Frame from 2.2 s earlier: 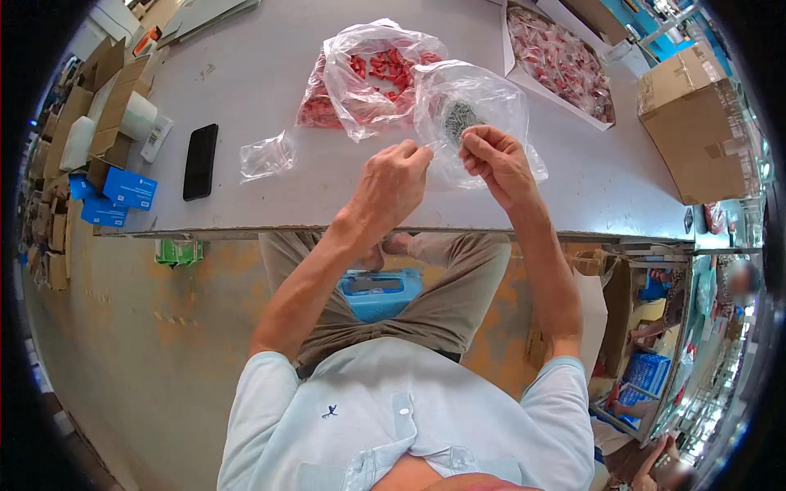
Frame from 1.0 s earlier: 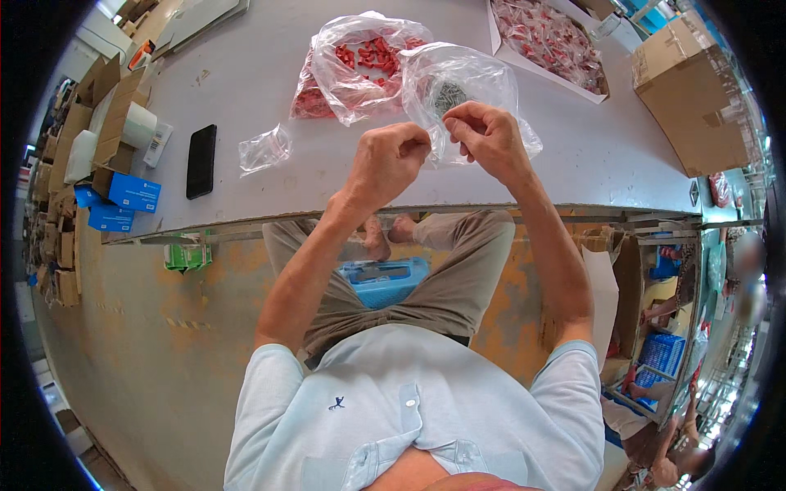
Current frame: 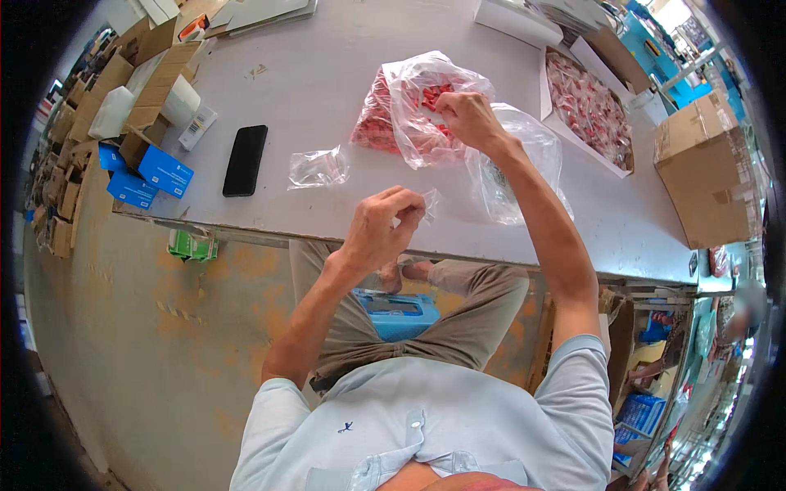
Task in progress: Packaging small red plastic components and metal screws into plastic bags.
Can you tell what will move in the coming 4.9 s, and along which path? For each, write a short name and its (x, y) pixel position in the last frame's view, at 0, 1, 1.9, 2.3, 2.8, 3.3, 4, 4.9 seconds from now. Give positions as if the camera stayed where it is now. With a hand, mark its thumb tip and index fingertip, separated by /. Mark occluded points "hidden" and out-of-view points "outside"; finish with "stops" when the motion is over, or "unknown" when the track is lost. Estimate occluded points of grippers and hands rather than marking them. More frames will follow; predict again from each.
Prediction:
small clear zip bag: (429, 205) (416, 171) (433, 199) (420, 192) (446, 209) (453, 222) (458, 226) (462, 238)
few small red plastic pieces: hidden (432, 169) (432, 205) (419, 197) (442, 214) (446, 220) (451, 228) (458, 241)
pinch of small metal screws: hidden hidden hidden hidden (442, 226) (443, 235) (446, 239) (448, 249)
left hand: (418, 211)/(421, 207) (406, 185)/(410, 177) (426, 205)/(430, 199) (403, 195)/(405, 191) (422, 200)/(420, 177) (449, 212)/(448, 209) (449, 215)/(447, 209) (459, 227)/(461, 225)
right hand: (447, 110)/(438, 103) (446, 162)/(434, 158) (453, 162)/(457, 164) (455, 143)/(450, 140) (457, 196)/(454, 197) (460, 209)/(457, 204) (473, 217)/(469, 214) (471, 232)/(466, 224)

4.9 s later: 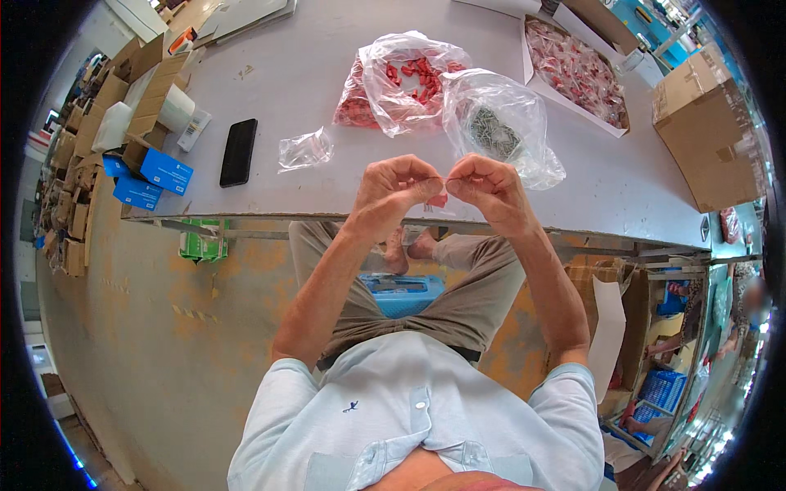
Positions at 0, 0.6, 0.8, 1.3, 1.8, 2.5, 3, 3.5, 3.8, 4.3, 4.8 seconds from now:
small clear zip bag: (441, 196) (488, 191) hidden hidden hidden hidden hidden hidden hidden hidden hidden
small clear zip bag: hidden hidden hidden hidden (325, 154) (347, 140) (376, 176) (410, 194) (415, 182) (428, 192) (429, 191)
few small red plastic pieces: (437, 200) (487, 190) hidden hidden hidden hidden hidden hidden hidden hidden hidden
left hand: (437, 186)/(439, 184) (431, 199)/(435, 186) (399, 193)/(399, 187) (294, 180)/(293, 175) (308, 173)/(310, 164) (306, 171)/(306, 164) (364, 179)/(358, 155) (396, 203)/(395, 198) (415, 199)/(409, 200) (424, 204)/(423, 201) (425, 196)/(425, 196)
right hand: (450, 190)/(444, 182) (506, 185)/(500, 185) (593, 97)/(588, 92) (415, 169)/(409, 164) (327, 154)/(337, 147) (354, 141)/(356, 145) (388, 176)/(391, 170) (427, 185)/(429, 179) (419, 200)/(423, 198) (435, 197)/(432, 199) (433, 193)/(433, 199)

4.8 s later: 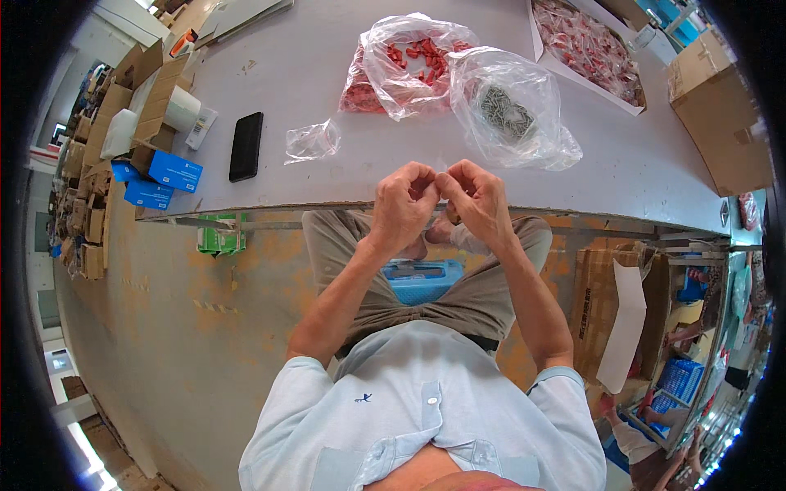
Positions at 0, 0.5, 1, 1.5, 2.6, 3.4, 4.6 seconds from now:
small clear zip bag: (440, 174) (443, 182) (446, 186) (450, 187) (459, 193) (456, 188) (462, 150)
left hand: (436, 180)/(435, 180) (436, 181)/(433, 183) (438, 181)/(432, 181) (440, 183)/(439, 177) (444, 206)/(450, 202) (444, 200)/(447, 192) (458, 160)/(459, 156)
right hand: (443, 176)/(444, 183) (449, 181)/(452, 184) (451, 183)/(455, 187) (456, 186)/(460, 187) (469, 189)/(472, 194) (475, 182)/(474, 187) (512, 106)/(510, 106)

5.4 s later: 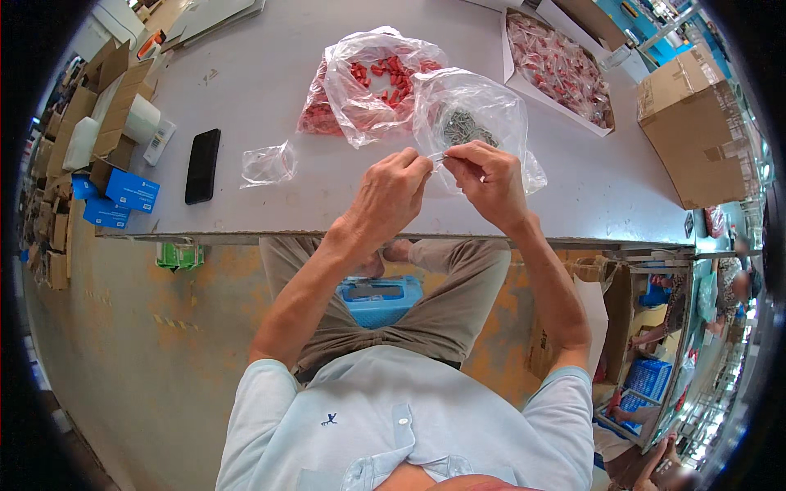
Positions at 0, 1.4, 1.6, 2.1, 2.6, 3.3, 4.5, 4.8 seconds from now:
small clear zip bag: (436, 163) (376, 162) (350, 155) (348, 149) (379, 158) (346, 158) (411, 211) (415, 231)
few small red plastic pieces: hidden hidden (387, 96) (388, 124) (384, 154) hidden (407, 221) (403, 244)
left hand: (427, 173)/(426, 168) (364, 175)/(365, 170) (339, 169)/(341, 165) (344, 161)/(344, 154) (374, 173)/(379, 163) (343, 169)/(345, 165) (394, 205)/(400, 187) (409, 216)/(413, 196)
right hand: (449, 162)/(448, 154) (387, 85)/(378, 77) (397, 100)/(390, 96) (396, 118)/(385, 110) (394, 154)/(388, 142) (385, 89)/(376, 86) (419, 195)/(414, 189) (433, 215)/(429, 213)

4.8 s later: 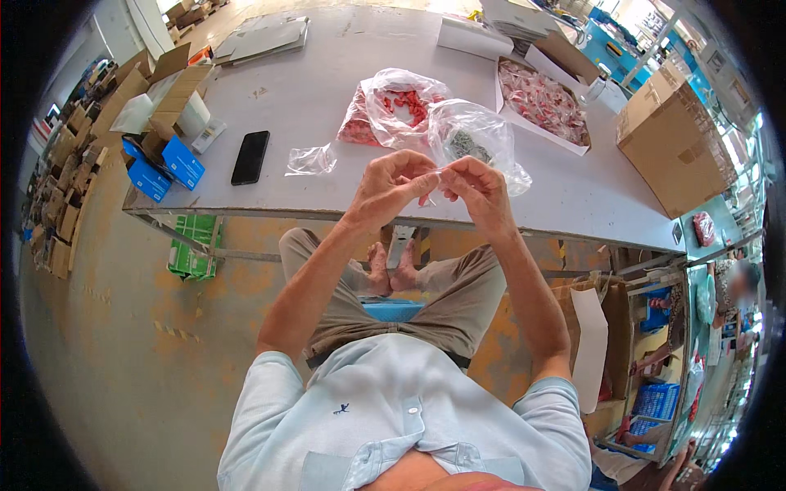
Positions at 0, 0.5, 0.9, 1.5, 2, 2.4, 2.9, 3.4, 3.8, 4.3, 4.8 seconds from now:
small clear zip bag: (434, 189) (436, 197) (453, 200) (460, 209) (522, 164) hidden hidden hidden hidden hidden hidden
small clear zip bag: hidden hidden hidden hidden hidden hidden hidden (336, 162) (339, 160) (359, 155) (376, 166)
few small red plastic pieces: (425, 199) (427, 203) (444, 203) (494, 184) (526, 173) hidden hidden hidden hidden hidden hidden
left hand: (430, 177)/(432, 166) (434, 185)/(435, 184) (445, 195)/(446, 190) (447, 210)/(445, 208) (398, 206)/(399, 205) (324, 184)/(323, 180) (314, 174)/(314, 169) (316, 172)/(315, 168) (316, 173)/(314, 166) (315, 174)/(312, 167) (373, 172)/(371, 166)
right hand: (447, 173)/(443, 176) (452, 184)/(449, 182) (465, 192)/(463, 190) (464, 213)/(460, 206) (532, 153)/(526, 151) (479, 146)/(475, 146) (335, 160)/(338, 156) (335, 161)/(340, 161) (343, 155)/(345, 153) (370, 155)/(368, 159) (385, 170)/(379, 173)

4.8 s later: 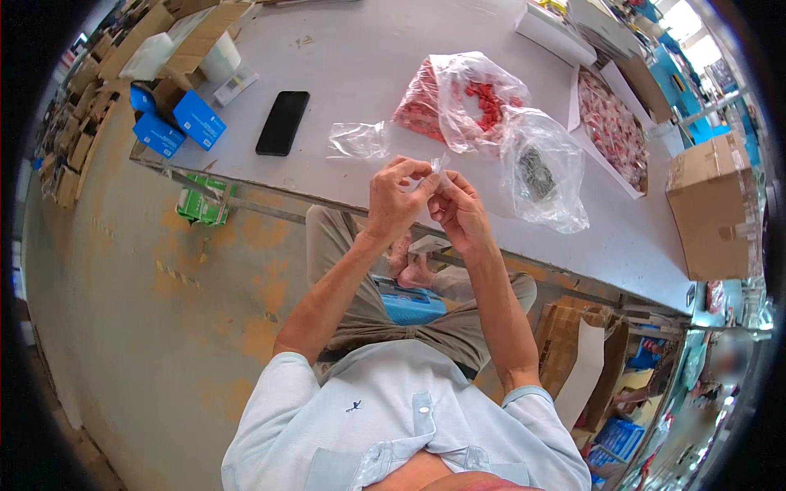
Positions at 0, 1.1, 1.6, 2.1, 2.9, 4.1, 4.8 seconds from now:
small clear zip bag: (440, 169) (499, 228) (500, 229) (508, 232) (507, 234) (514, 228) (494, 206)
left hand: (436, 177)/(434, 169) (499, 215)/(492, 211) (502, 212)/(498, 210) (505, 220)/(504, 220) (504, 220)/(502, 221) (504, 232)/(513, 230) (483, 211)/(486, 206)
right hand: (449, 176)/(441, 177) (513, 218)/(509, 219) (518, 221)/(509, 223) (519, 230)/(515, 230) (521, 232)/(520, 230) (526, 229)/(523, 234) (533, 173)/(529, 165)

